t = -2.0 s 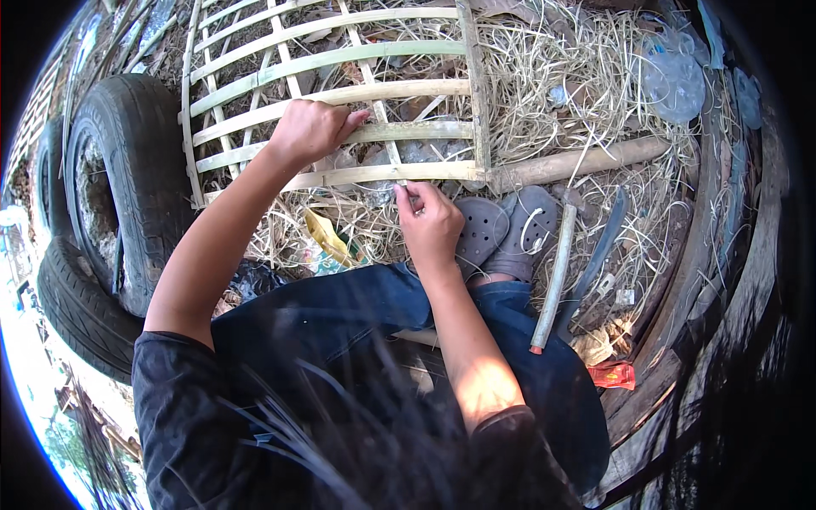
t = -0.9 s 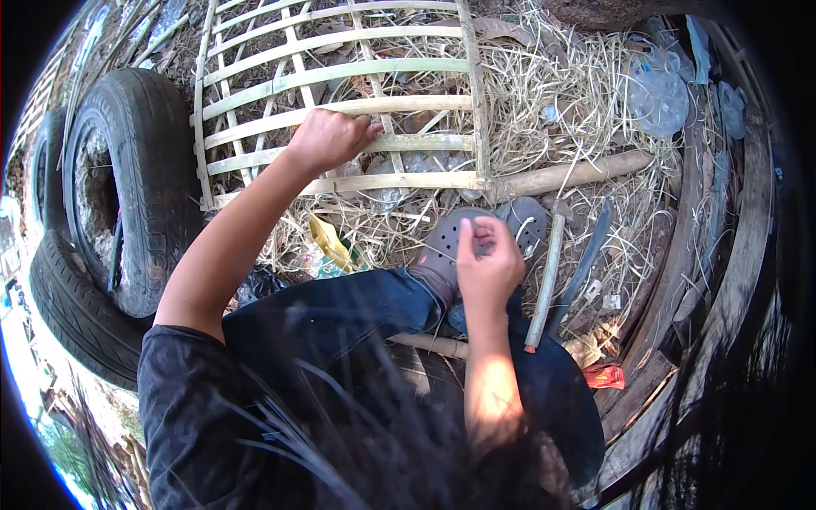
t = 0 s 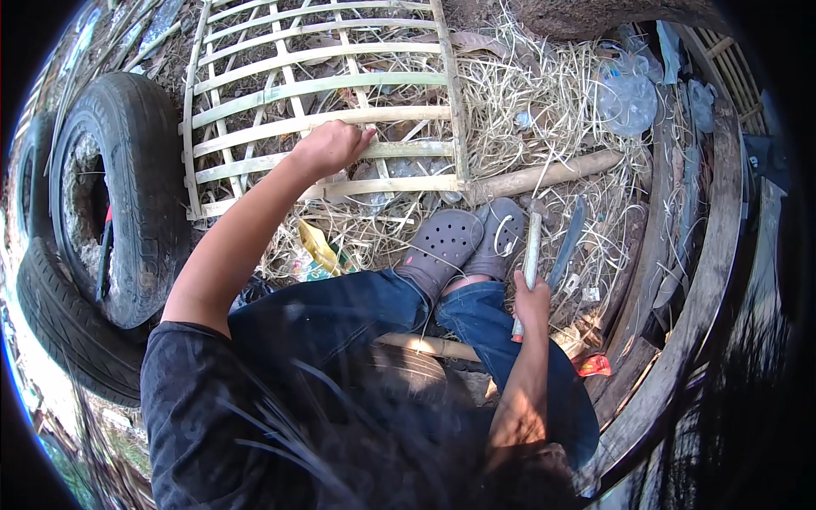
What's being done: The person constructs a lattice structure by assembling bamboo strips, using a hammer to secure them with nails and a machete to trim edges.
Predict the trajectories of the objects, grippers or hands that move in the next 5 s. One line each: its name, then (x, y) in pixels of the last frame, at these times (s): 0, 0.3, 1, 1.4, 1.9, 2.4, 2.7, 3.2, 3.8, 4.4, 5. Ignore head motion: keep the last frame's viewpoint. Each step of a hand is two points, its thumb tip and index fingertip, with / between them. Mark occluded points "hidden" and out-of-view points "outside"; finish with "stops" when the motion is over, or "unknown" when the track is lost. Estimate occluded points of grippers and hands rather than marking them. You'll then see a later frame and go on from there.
bamboo lattice panel: (321, 99) (323, 98) (322, 102) (327, 100) (325, 103) (319, 106) (321, 104) (318, 105) (317, 106) (321, 102) (348, 83)
hammer with pale handle: (530, 261) (530, 259) (523, 232) (429, 243) (427, 246) (427, 247) (437, 241) (424, 248) (445, 241) (537, 256) (530, 266)
left hand: (374, 131)/(344, 152) (374, 132)/(342, 152) (382, 146)/(354, 151) (379, 145)/(367, 129) (385, 145)/(379, 138) (388, 143)/(377, 135) (389, 144)/(378, 132) (392, 144)/(377, 139) (391, 144)/(376, 139) (390, 142)/(377, 137) (377, 122)/(363, 123)
right hand: (517, 272)/(520, 285) (519, 269)/(519, 282) (501, 263)/(500, 274) (429, 293)/(425, 308) (421, 299)/(419, 315) (417, 301)/(424, 311) (412, 296)/(426, 322) (413, 295)/(427, 320) (428, 291)/(441, 314) (523, 271)/(528, 284) (375, 209)/(387, 198)

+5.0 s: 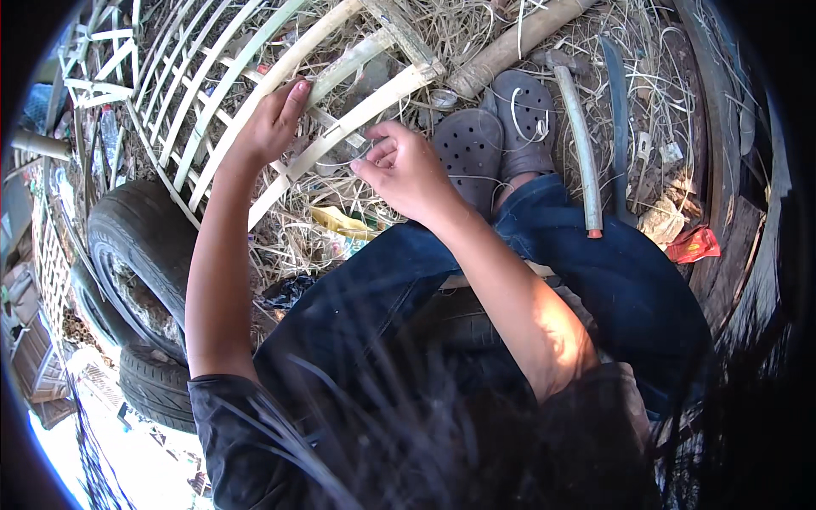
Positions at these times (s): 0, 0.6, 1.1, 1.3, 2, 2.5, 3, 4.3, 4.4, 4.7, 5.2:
bamboo lattice panel: (255, 70) (211, 79) (177, 120) (191, 122) (200, 94) (198, 118) (217, 128) (241, 113) stops
left hand: (304, 82)/(306, 88) (199, 105)/(225, 92) (145, 126)/(190, 123) (140, 141)/(198, 130) (242, 176)/(225, 151) (254, 161)/(254, 142) (340, 155)/(326, 146) (368, 139)/(361, 153) (366, 141)/(359, 153) (358, 143)/(354, 150) (365, 137)/(361, 151)
right hand: (355, 164)/(367, 144) (282, 203)/(282, 200) (262, 223)/(259, 224) (253, 211)/(248, 213) (294, 188)/(293, 197) (339, 144)/(335, 151) (369, 170)/(371, 140) (375, 141)/(397, 136) (372, 142)/(395, 137) (370, 140)/(386, 132) (378, 143)/(391, 134)

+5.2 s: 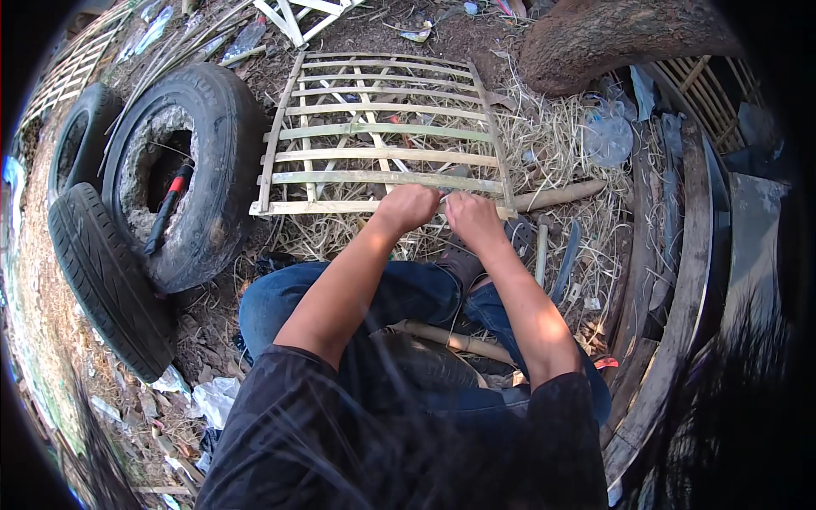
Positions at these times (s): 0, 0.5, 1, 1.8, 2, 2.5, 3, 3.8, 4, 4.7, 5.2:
bamboo lattice panel: (385, 131) (384, 129) (389, 130) (414, 91) (420, 88) (394, 106) (392, 113) (393, 119) (388, 128) (382, 121) (381, 119)
left hand: (441, 198)/(427, 206) (447, 197)/(431, 205) (445, 196)/(432, 201) (409, 85)/(370, 103) (415, 84)/(376, 102) (430, 139)/(408, 150) (434, 155)/(412, 165) (428, 174)/(416, 177) (421, 187)/(410, 188) (426, 187)/(409, 195) (426, 189)/(412, 195)
right hand: (447, 205)/(455, 206) (457, 194)/(465, 199) (466, 208)/(473, 202) (434, 168)/(436, 142) (435, 162)/(436, 140) (432, 214)/(445, 195) (435, 209)/(440, 218) (439, 202)/(437, 206) (434, 204)/(434, 205) (437, 214)/(437, 207) (439, 209)/(439, 203)

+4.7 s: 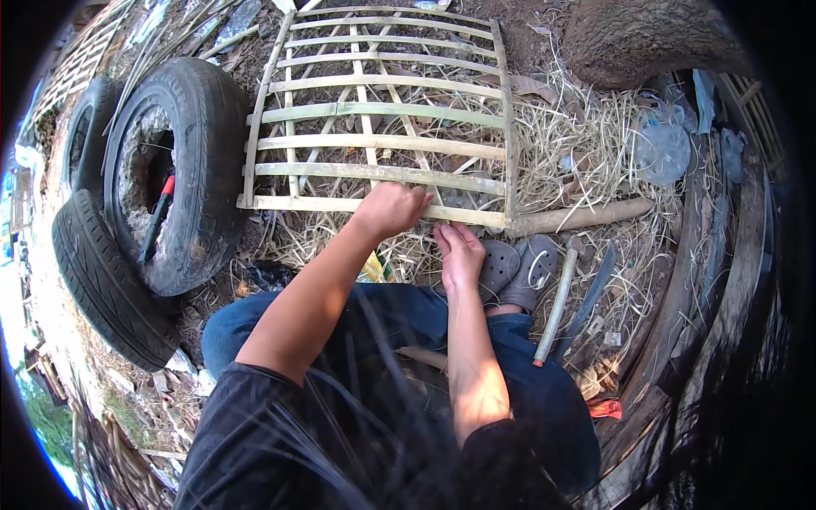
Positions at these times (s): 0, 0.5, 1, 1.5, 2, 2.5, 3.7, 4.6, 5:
left hand: (431, 198)/(411, 204) (431, 200)/(415, 205) (427, 200)/(412, 205) (427, 198)/(410, 204) (424, 199)/(407, 203) (424, 198)/(409, 199) (423, 214)/(436, 192) (429, 222)/(447, 190) (424, 219)/(444, 189)
right hand: (445, 227)/(447, 217) (448, 221)/(450, 213) (444, 220)/(445, 214) (438, 221)/(438, 214) (437, 222)/(437, 216) (438, 218)/(437, 215) (438, 217)/(438, 216) (443, 227)/(442, 226) (553, 310)/(576, 301)

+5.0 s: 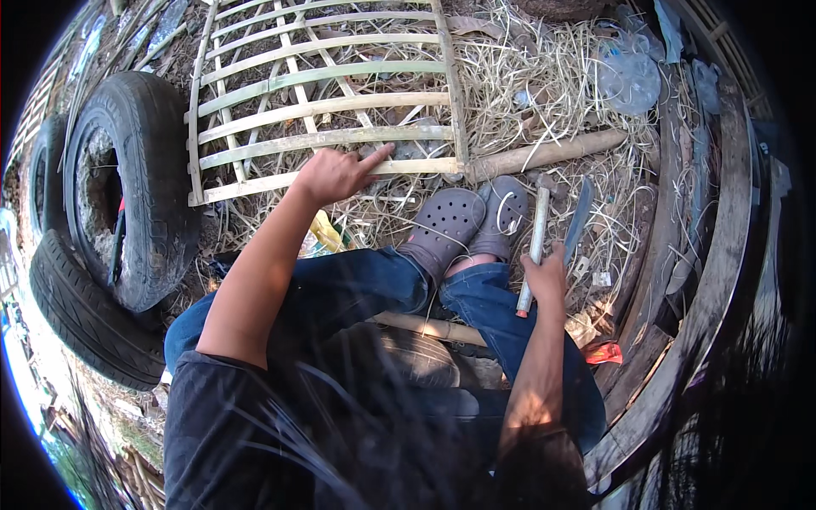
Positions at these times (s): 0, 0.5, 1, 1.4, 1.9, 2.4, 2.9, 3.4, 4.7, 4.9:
bamboo lattice panel: (324, 87) (324, 92) (330, 102) (332, 102) (320, 83) (320, 81) (319, 78) (318, 79) (308, 83) (309, 83)
hammer with pale handle: (535, 242) (532, 228) (502, 236) (510, 231) (496, 227) (486, 229) (439, 230) (417, 232) (435, 234) (428, 227)
right hand: (530, 256)/(554, 245) (517, 244)/(518, 254) (482, 251)/(484, 262) (492, 247)/(489, 260) (479, 244)/(479, 260) (469, 249)/(471, 262) (440, 257)/(433, 279) (427, 257)/(421, 286) (414, 281)/(427, 295) (416, 272)/(431, 294)

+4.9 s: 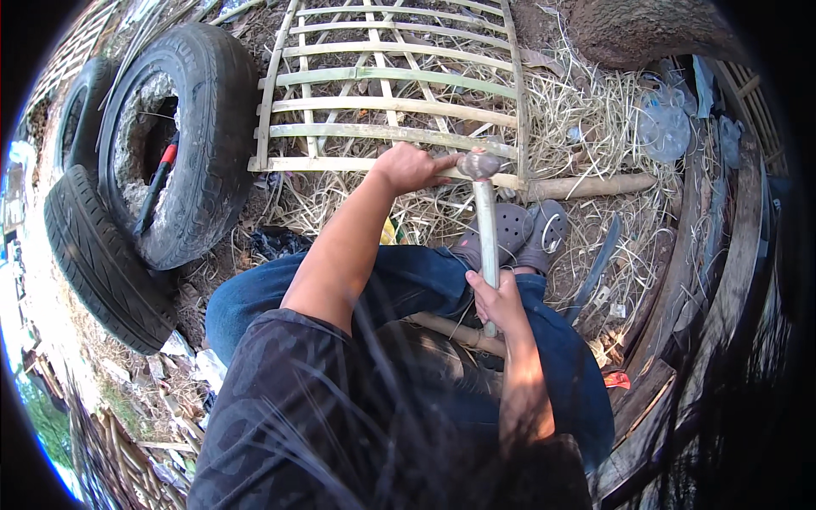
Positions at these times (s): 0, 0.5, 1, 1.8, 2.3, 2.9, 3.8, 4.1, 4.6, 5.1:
bamboo lattice panel: (390, 80) (391, 78) (388, 80) (390, 87) (391, 87) (392, 91) (391, 99) (395, 98) (396, 100) (394, 106)
hammer with pale handle: (487, 233) (508, 235) (501, 234) (491, 236) (496, 235) (507, 230) (506, 235) (516, 232) (512, 234) (502, 231)
left hand: (448, 185)/(460, 154) (450, 180)/(465, 152) (449, 186)/(464, 158) (447, 186)/(462, 160) (450, 186)/(465, 159) (451, 182)/(465, 155) (442, 212)/(465, 160) (437, 209)/(465, 152) stops
right hand: (468, 274)/(478, 297) (478, 280)/(488, 302) (478, 273)/(490, 293) (474, 275)/(485, 290) (476, 277)/(486, 290) (477, 273)/(488, 287) (482, 276)/(492, 285) (481, 270)/(490, 281) (476, 272)/(487, 285) (471, 274)/(482, 289)

